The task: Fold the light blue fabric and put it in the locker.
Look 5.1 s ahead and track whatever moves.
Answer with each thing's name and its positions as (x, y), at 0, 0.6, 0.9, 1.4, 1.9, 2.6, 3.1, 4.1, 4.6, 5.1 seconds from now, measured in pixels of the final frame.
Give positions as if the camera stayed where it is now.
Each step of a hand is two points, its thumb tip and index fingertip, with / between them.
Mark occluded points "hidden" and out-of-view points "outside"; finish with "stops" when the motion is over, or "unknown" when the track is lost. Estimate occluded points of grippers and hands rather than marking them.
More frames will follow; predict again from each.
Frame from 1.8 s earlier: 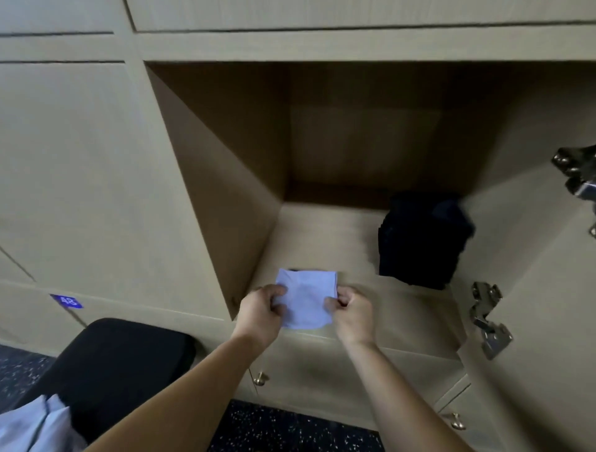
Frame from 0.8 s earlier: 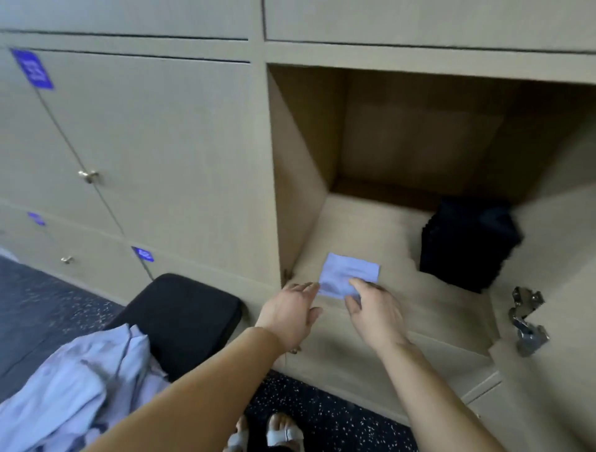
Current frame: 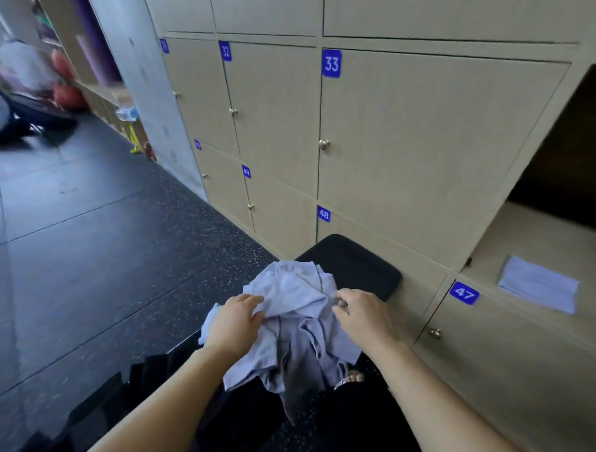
light blue fabric piece: (293, 296) (287, 297) (284, 295) (303, 256) (329, 184) (362, 152) (394, 181) (437, 210) (492, 258) (559, 335)
left hand: (262, 308)/(263, 293) (276, 274)/(275, 283) (281, 258)/(275, 270) (276, 219)/(271, 243) (283, 140)/(284, 154) (314, 54)/(318, 71) (401, 97)/(409, 74) (392, 159)/(375, 203) (450, 212)/(432, 248) (537, 315)/(536, 327)
right hand: (337, 302)/(339, 302) (303, 306)/(305, 310) (312, 288)/(310, 295) (350, 237)/(341, 232) (401, 142)/(393, 129) (462, 81)/(469, 61) (401, 103)/(397, 120) (491, 163)/(518, 218) (545, 244)/(569, 292) (595, 340)/outside

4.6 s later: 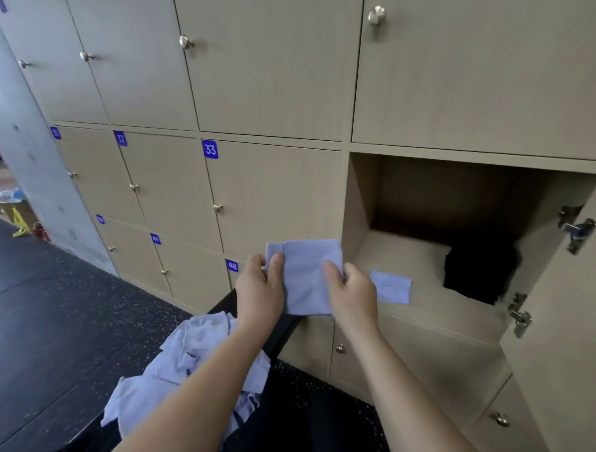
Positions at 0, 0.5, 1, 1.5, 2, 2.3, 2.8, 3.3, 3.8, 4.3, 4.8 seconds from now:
light blue fabric piece: (304, 276) (378, 324) (394, 286) (390, 288) (388, 294) (391, 292) (390, 293) (399, 284) stops
left hand: (275, 252)/(268, 277) (367, 309)/(369, 318) (380, 275)/(384, 274) (379, 274)/(382, 272) (374, 282)/(375, 275) (393, 285)/(389, 274) (392, 285)/(383, 273) (348, 279)/(348, 260) (202, 354)/(196, 331) (161, 366)/(156, 348) (184, 339)/(181, 353)
right hand: (330, 261)/(343, 287) (403, 317)/(419, 330) (412, 289)/(414, 292) (408, 288)/(408, 286) (406, 292)/(410, 284) (395, 286)/(403, 276) (395, 285)/(405, 279) (384, 276)/(391, 272) (259, 336)/(267, 318) (216, 345)/(228, 337) (222, 334)/(230, 339)

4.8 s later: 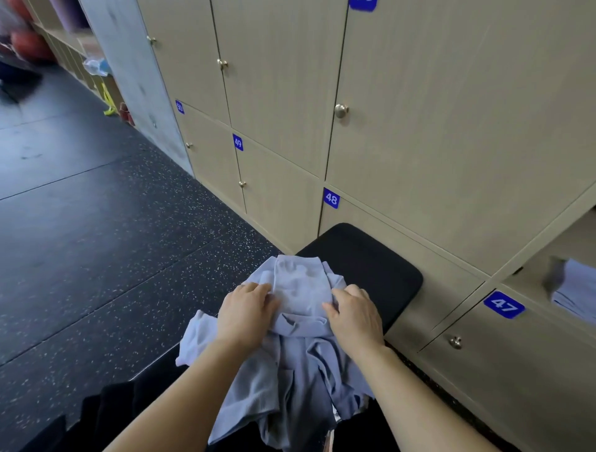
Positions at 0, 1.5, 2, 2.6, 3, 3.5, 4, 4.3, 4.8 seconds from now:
light blue fabric piece: (301, 296) (476, 96) outside (586, 145) outside (582, 201) (586, 224) outside outside
left hand: (277, 293)/(267, 302) outside unknown
right hand: (325, 297)/(333, 305) outside unknown

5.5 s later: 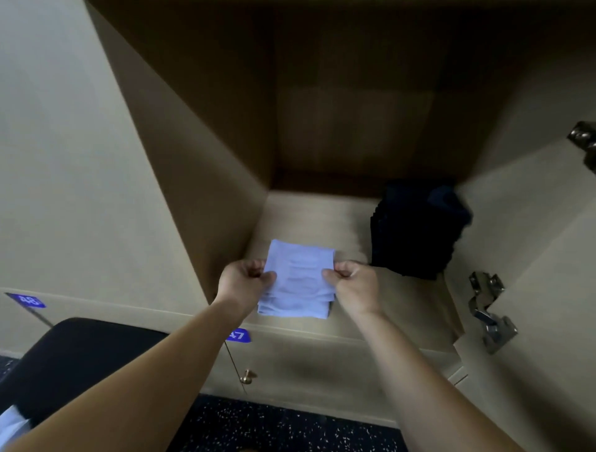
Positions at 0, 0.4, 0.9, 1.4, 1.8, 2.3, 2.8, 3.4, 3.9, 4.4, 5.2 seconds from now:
left hand: (273, 275)/(275, 271) (269, 286)/(273, 274) (291, 286)/(283, 257) (267, 303)/(265, 286) (111, 413)/(105, 353) outside outside outside outside unknown
right hand: (326, 273)/(324, 270) (319, 286)/(319, 280) (298, 288)/(315, 260) (308, 277)/(309, 268) (220, 349)/(237, 361) outside outside outside outside outside unknown

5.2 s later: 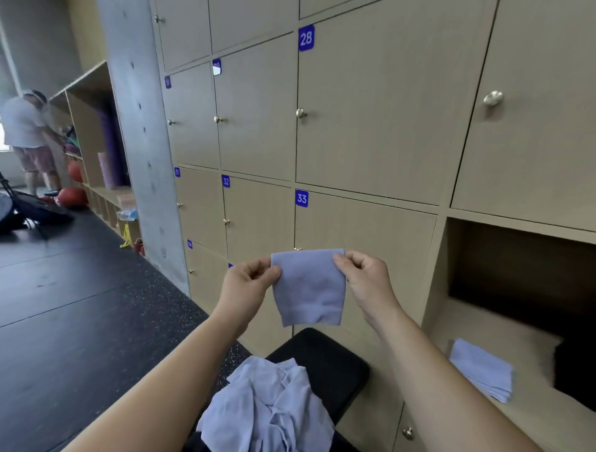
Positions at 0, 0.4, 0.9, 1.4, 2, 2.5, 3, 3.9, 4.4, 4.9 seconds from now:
light blue fabric piece: (309, 287) (313, 260) (316, 255) (327, 288) (343, 284) (370, 301) (410, 329) (478, 365) (468, 372) (467, 375)
left hand: (277, 269)/(284, 268) (281, 230)/(290, 235) (289, 227)/(296, 221) (319, 254)/(324, 245) (324, 253)/(333, 274) (351, 274)/(342, 299) (399, 302)/(397, 325) (471, 342)/(473, 343) (465, 344)/(463, 342) (464, 348)/(467, 344)
right hand: (334, 257)/(338, 273) (341, 226)/(338, 237) (349, 226)/(363, 240) (337, 251)/(345, 244) (373, 263)/(375, 279) (413, 281)/(430, 310) (461, 335)/(469, 347) (519, 361)/(525, 366) (506, 362)/(513, 362) (506, 361)/(512, 360)

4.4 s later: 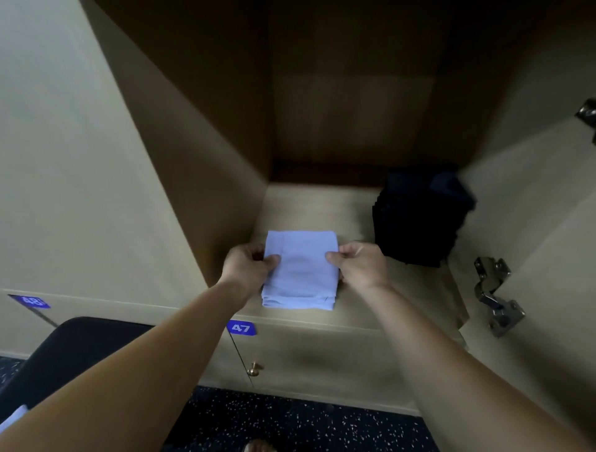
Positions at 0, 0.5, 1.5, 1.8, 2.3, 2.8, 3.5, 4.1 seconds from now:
light blue fabric piece: (301, 266) (301, 268) (303, 273) (303, 273) (312, 249) stops
left hand: (277, 255)/(275, 252) (278, 260)/(280, 254) (284, 283)/(285, 246) (283, 289)/(275, 276) (140, 378)/(133, 308) outside outside outside
right hand: (327, 255)/(332, 256) (327, 252)/(331, 251) (311, 282)/(321, 247) (311, 271)/(315, 256) (221, 338)/(249, 306) outside outside outside

